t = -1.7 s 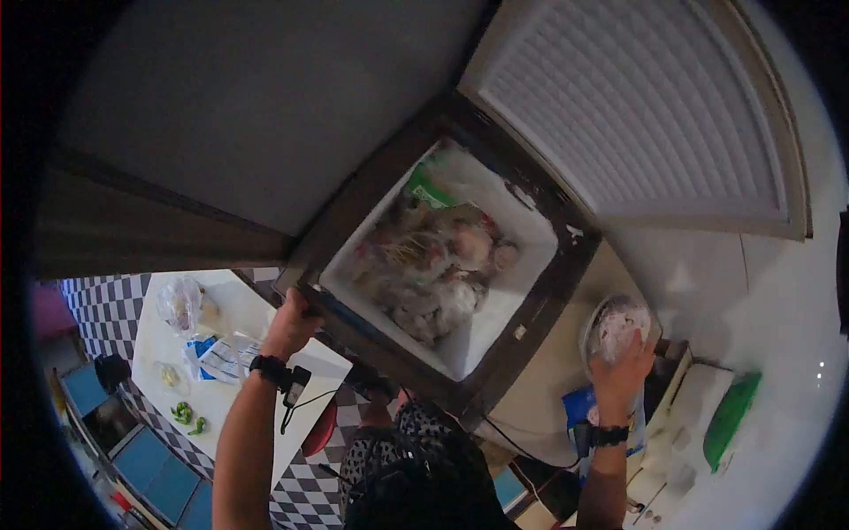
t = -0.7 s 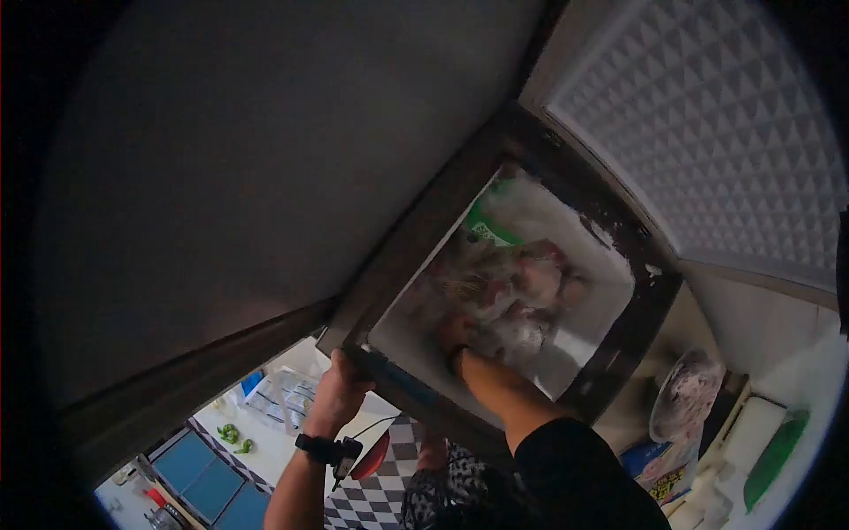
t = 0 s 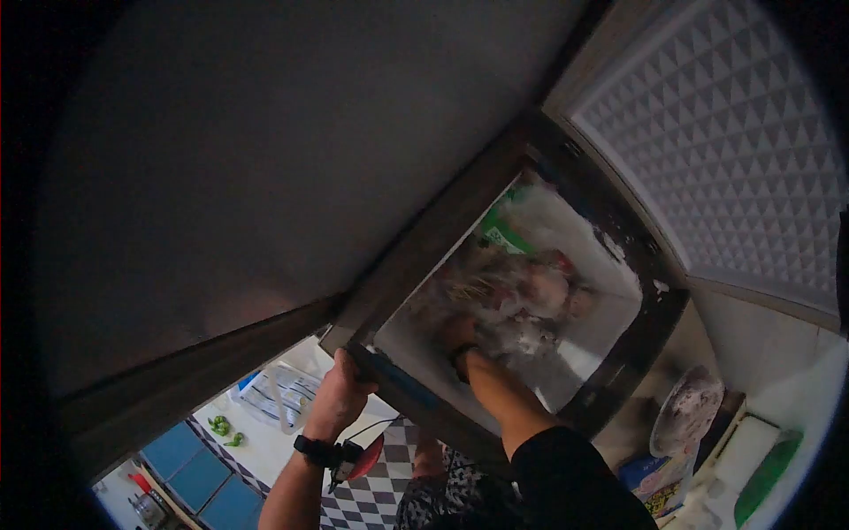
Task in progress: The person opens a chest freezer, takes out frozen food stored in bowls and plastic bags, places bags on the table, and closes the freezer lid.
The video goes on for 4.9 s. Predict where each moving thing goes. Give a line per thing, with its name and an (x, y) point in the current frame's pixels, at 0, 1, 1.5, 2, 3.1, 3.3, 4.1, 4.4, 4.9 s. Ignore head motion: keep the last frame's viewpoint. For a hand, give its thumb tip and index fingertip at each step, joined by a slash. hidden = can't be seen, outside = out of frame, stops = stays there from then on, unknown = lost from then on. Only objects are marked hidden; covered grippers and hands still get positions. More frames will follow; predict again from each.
crumpled clear food bag: (494, 329) (522, 296) (498, 294) stops
small whitish bag of frozen food: (533, 337) (533, 337) (504, 348) (472, 360) (584, 278) stops
large translucent bag with red patch: hidden hidden hidden hidden hidden hidden hidden (430, 296) (532, 360)
right hand: (447, 327)/(454, 322) (541, 285)/(539, 268) (462, 363)/(461, 353) (468, 359)/(459, 358) (451, 322)/(443, 309) (432, 321)/(426, 310) (416, 305)/(416, 303) (421, 328)/(421, 327) (569, 338)/(565, 336)

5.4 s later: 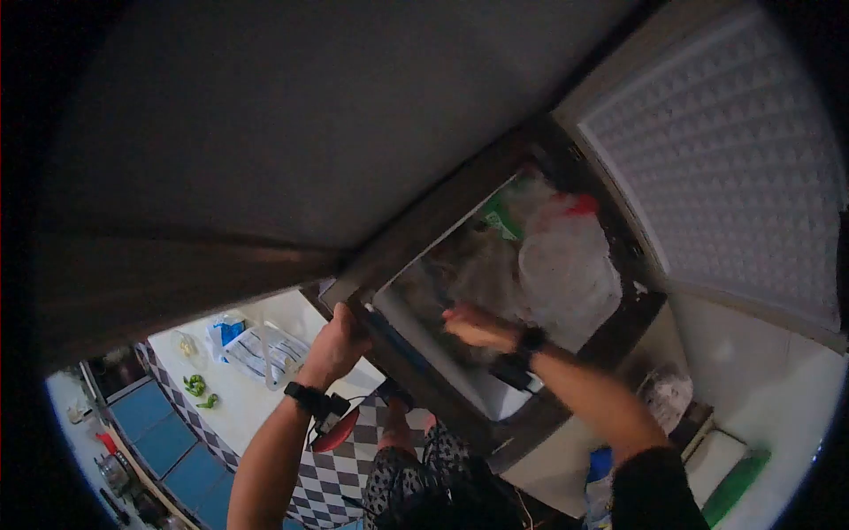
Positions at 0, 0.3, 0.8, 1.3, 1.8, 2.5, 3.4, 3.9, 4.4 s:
zip bag with yellow buns: hidden hidden hidden (462, 339) (536, 355) (727, 428) (555, 452) (188, 505) (249, 419)
left hand: (367, 345)/(350, 321) (367, 344)/(351, 319) (367, 344)/(353, 316) (367, 345)/(349, 320) (364, 391)/(356, 383) (501, 458)/(593, 399) (437, 474)/(460, 414) (189, 516)/(212, 513) (214, 422)/(219, 426)
right hand: (454, 327)/(447, 319) (424, 320)/(424, 313) (418, 313)/(421, 314) (499, 381)/(504, 377) (585, 393)/(574, 382) unknown

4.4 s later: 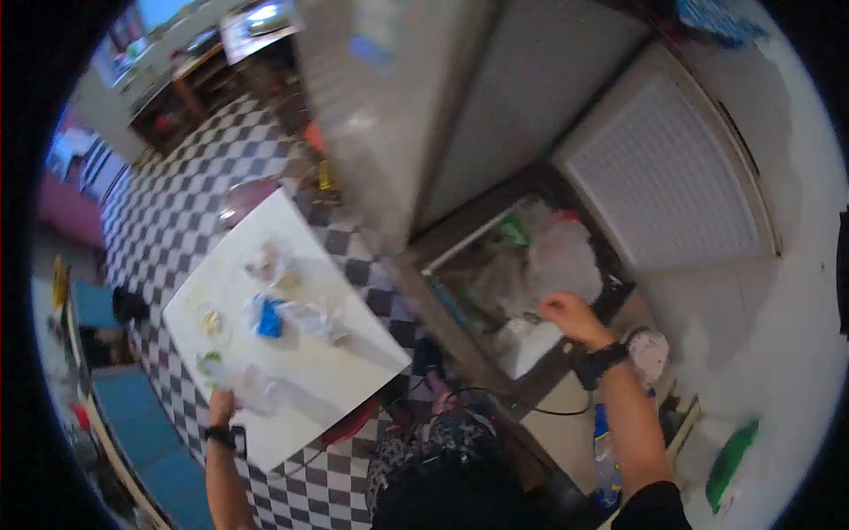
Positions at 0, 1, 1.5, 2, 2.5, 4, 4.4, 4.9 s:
clear handled bag of pale frozen pieces: hidden hidden hidden hidden (483, 288) (587, 243) (671, 262) (609, 405)
left hand: (232, 391)/(235, 397) (440, 296)/(435, 283) (446, 297)/(438, 285) (447, 295)/(439, 282) (442, 299)/(437, 282) (436, 301)/(432, 290) (422, 325)/(419, 323) (421, 350)/(415, 350)
right hand: (541, 308)/(540, 306) (442, 319)/(444, 322) (436, 287)/(441, 285) (450, 277)/(455, 273) (453, 270)/(456, 272) (668, 243)/(673, 251) (753, 257)/(754, 273) (655, 399)/(657, 409)

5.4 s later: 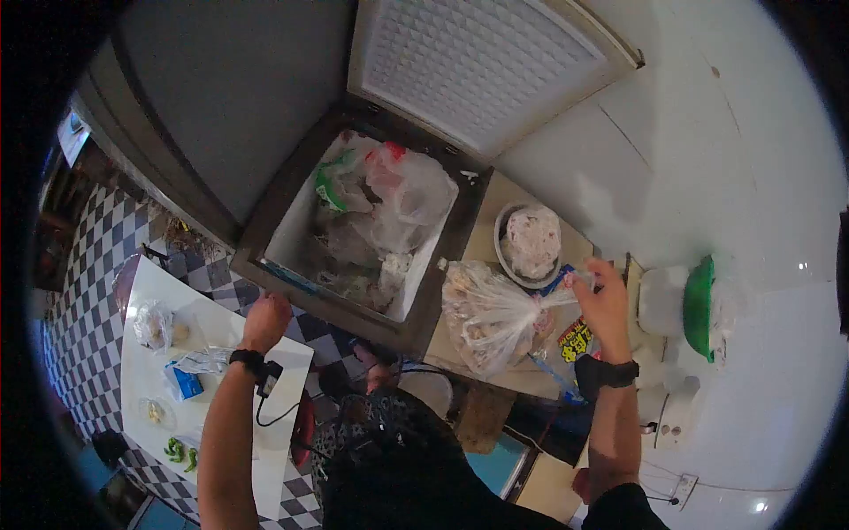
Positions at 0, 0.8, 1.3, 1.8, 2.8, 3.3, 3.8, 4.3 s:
left hand: (285, 309)/(282, 308) (285, 292)/(272, 284) (284, 291)/(272, 281) (283, 292)/(271, 283) (282, 280)/(271, 274) stops
right hand: (576, 279)/(584, 266) (478, 335)/(466, 297) (468, 324)/(461, 282) (379, 240)/(375, 230) (322, 274)/(319, 264) (326, 284)/(328, 279) (311, 260)/(314, 257) (325, 258)/(316, 253)

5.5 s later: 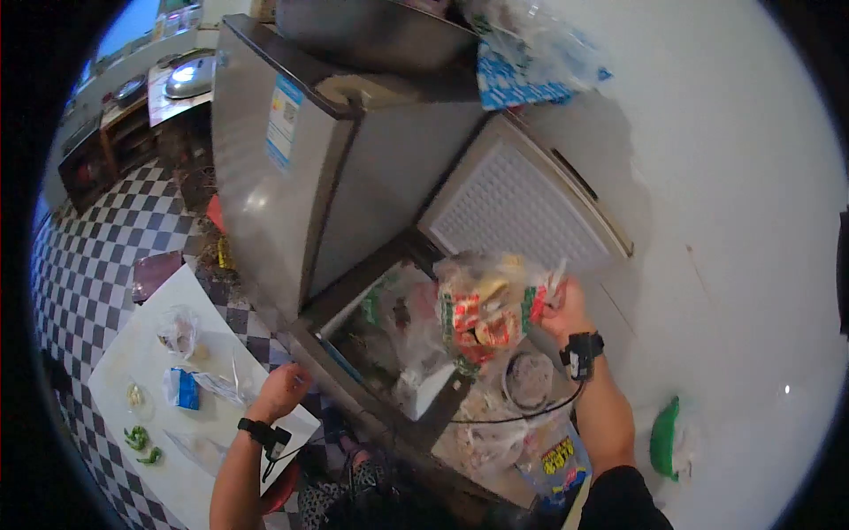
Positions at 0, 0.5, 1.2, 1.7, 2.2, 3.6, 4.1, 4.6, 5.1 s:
clear food bag with red and green print: (488, 307) (573, 392) (544, 423) (542, 409) stops
orange food packet with purple label: hidden hidden hidden hidden hidden hidden hidden (355, 345) (408, 297)
left hand: (305, 385)/(304, 380) (306, 393)/(304, 390) (331, 361)/(323, 352) (330, 359)/(321, 344) (334, 351)/(323, 341) (327, 355)/(326, 343) (327, 355)/(324, 343) (333, 354)/(325, 341) (322, 358)/(313, 346)
right hand: (550, 280)/(549, 280) (633, 384)/(635, 382) (567, 421)/(566, 415) (391, 355)/(389, 353) (351, 361)/(350, 343) (369, 413)/(372, 405) (367, 403)/(368, 395) (354, 349)/(353, 342) (420, 294)/(423, 295)

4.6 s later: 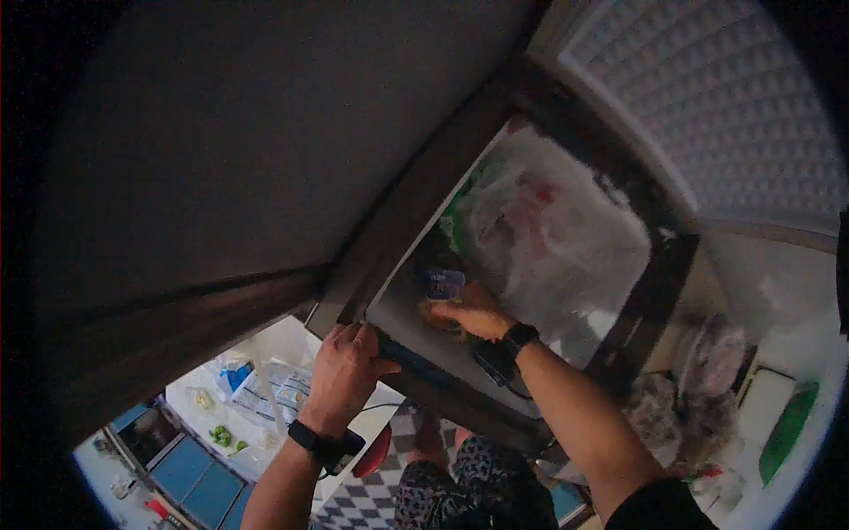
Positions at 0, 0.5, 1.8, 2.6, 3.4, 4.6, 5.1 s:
orange food packet with purple label: (443, 299) (537, 216) hidden hidden hidden hidden hidden
white plastic bag with red print: hidden hidden hidden (424, 303) (539, 234) (673, 399) outside
left hand: (392, 368)/(370, 352) (375, 376)/(354, 360) (381, 366)/(360, 356) (373, 373)/(353, 356) (372, 374)/(352, 353) (468, 444)/(446, 379) outside
right hand: (441, 310)/(439, 291) (564, 213)/(568, 208) (443, 283)/(438, 262) (478, 318)/(481, 319) (562, 271)/(558, 225) (739, 411)/(740, 285) unknown

